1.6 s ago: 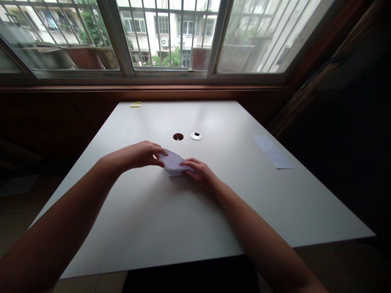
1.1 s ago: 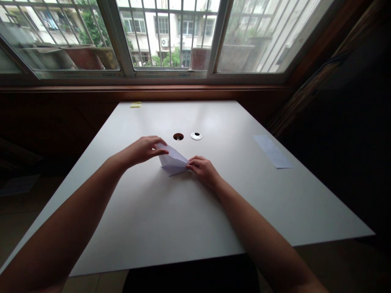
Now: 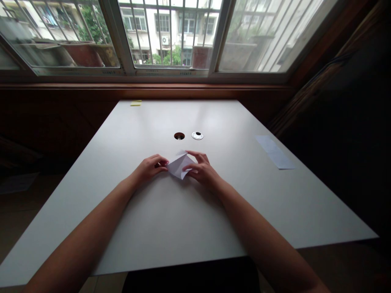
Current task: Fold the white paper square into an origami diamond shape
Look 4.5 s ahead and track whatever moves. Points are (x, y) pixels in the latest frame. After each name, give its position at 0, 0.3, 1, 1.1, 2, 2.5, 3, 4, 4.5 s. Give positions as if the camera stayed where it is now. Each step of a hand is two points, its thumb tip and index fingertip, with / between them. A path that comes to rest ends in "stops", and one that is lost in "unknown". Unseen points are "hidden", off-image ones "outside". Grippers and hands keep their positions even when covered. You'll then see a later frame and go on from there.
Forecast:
folded white origami paper: (180, 165) (180, 165) (182, 166) (182, 166) (178, 174) (178, 169) (176, 170) (171, 179) (174, 180)
left hand: (168, 169)/(168, 165) (169, 171)/(170, 164) (174, 171)/(175, 166) (175, 172)/(175, 167) (171, 180)/(173, 162) (170, 173)/(164, 169) (168, 172)/(162, 171) (167, 168)/(169, 162) (166, 179)/(164, 178)
right hand: (187, 173)/(184, 171) (185, 176)/(180, 167) (182, 174)/(180, 170) (183, 172)/(182, 169) (184, 177)/(182, 170) (184, 178)/(186, 173) (185, 175)/(188, 173) (181, 182)/(175, 181) (182, 180)/(182, 181)

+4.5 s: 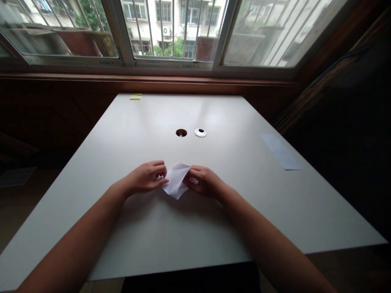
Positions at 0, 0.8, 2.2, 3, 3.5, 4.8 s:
folded white origami paper: (177, 181) (182, 177) (177, 164) (176, 165) (176, 166) (180, 171)
left hand: (168, 180)/(166, 179) (171, 176)/(176, 170) (166, 167)/(167, 164) (163, 177)/(175, 175) (167, 179)/(172, 174) (167, 176)/(181, 177)
right hand: (186, 181)/(186, 182) (186, 179)/(182, 175) (186, 180)/(184, 177) (188, 176)/(185, 177) (187, 179)/(187, 179) (190, 169)/(190, 163)

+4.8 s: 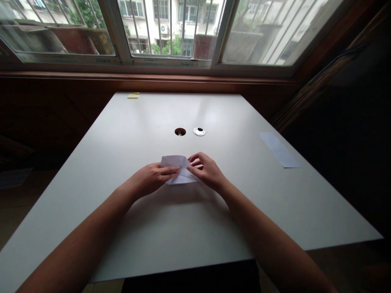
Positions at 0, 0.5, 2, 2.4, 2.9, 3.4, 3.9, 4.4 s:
folded white origami paper: (179, 170) (188, 184) (178, 177) (178, 175) (177, 173) (176, 179) stops
left hand: (166, 176)/(180, 177) (173, 184)/(185, 186) (171, 166)/(172, 164) (172, 163)/(171, 167) (170, 163)/(166, 166) (170, 162)/(167, 165) (171, 162)/(170, 164) (170, 161)/(170, 161)
right hand: (189, 168)/(189, 163) (194, 174)/(191, 174) (189, 168)/(192, 171) (186, 164)/(188, 167) (187, 164)/(190, 167) (185, 164)/(188, 168) (183, 165)/(187, 169) (180, 164)/(178, 160)

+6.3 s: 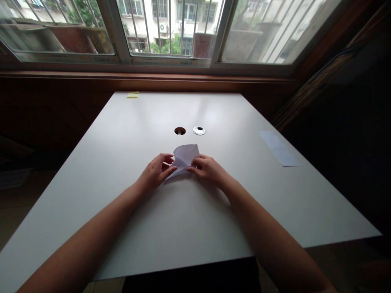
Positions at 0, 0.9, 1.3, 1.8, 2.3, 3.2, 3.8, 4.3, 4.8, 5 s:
folded white origami paper: (183, 161) (186, 156) (190, 155) (191, 154) (189, 152) (188, 152) (186, 154) (184, 151) stops
left hand: (176, 169)/(173, 160) (174, 169)/(178, 167) (174, 170)/(181, 167) (173, 171)/(185, 167) (172, 168)/(182, 162) (175, 170)/(186, 164) (178, 170)/(180, 162) stops
right hand: (189, 169)/(192, 170) (188, 168)/(189, 167) (187, 165)/(193, 166) (188, 163)/(192, 156) (193, 161)/(195, 144) (190, 159)/(198, 141) (189, 164)/(191, 150) (189, 159)/(191, 150) (190, 156)/(192, 148) (189, 158)/(190, 151)

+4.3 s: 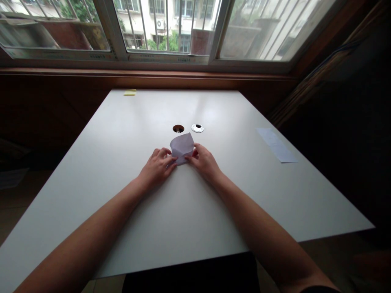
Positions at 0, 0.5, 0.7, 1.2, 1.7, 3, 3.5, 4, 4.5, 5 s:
left hand: (176, 165)/(178, 160) (176, 165)/(177, 160) (176, 164)/(177, 161) (177, 167)/(177, 162) (176, 165)/(175, 161) (177, 167)/(181, 159) (179, 172)/(187, 166) (180, 176)/(187, 163) stops
right hand: (188, 157)/(189, 147) (189, 154)/(191, 145) (188, 155)/(188, 148) (188, 158)/(190, 145) (187, 163)/(189, 149) (194, 157)/(194, 149) (194, 154)/(199, 146) (190, 163)/(189, 161) stops

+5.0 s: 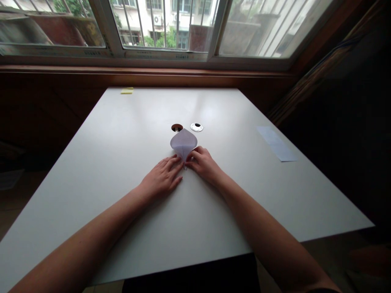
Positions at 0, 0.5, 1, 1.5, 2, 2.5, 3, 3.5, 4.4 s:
folded white origami paper: (184, 146) (177, 147) (174, 147) (172, 163) (169, 163) stops
left hand: (182, 178)/(185, 163) (180, 176)/(187, 165) (178, 173)/(183, 168) (166, 160)/(160, 140) (171, 166)/(168, 152) (165, 165)/(165, 144) (161, 163)/(166, 152) (163, 176)/(167, 173) (162, 160)/(157, 159)
right hand: (186, 164)/(187, 161) (187, 162)/(186, 157) (189, 158)/(184, 156) (190, 160)/(181, 159) (183, 164)/(180, 161) (178, 170)/(175, 161) (178, 170)/(175, 159) (179, 171)/(174, 161) (179, 173)/(175, 162)

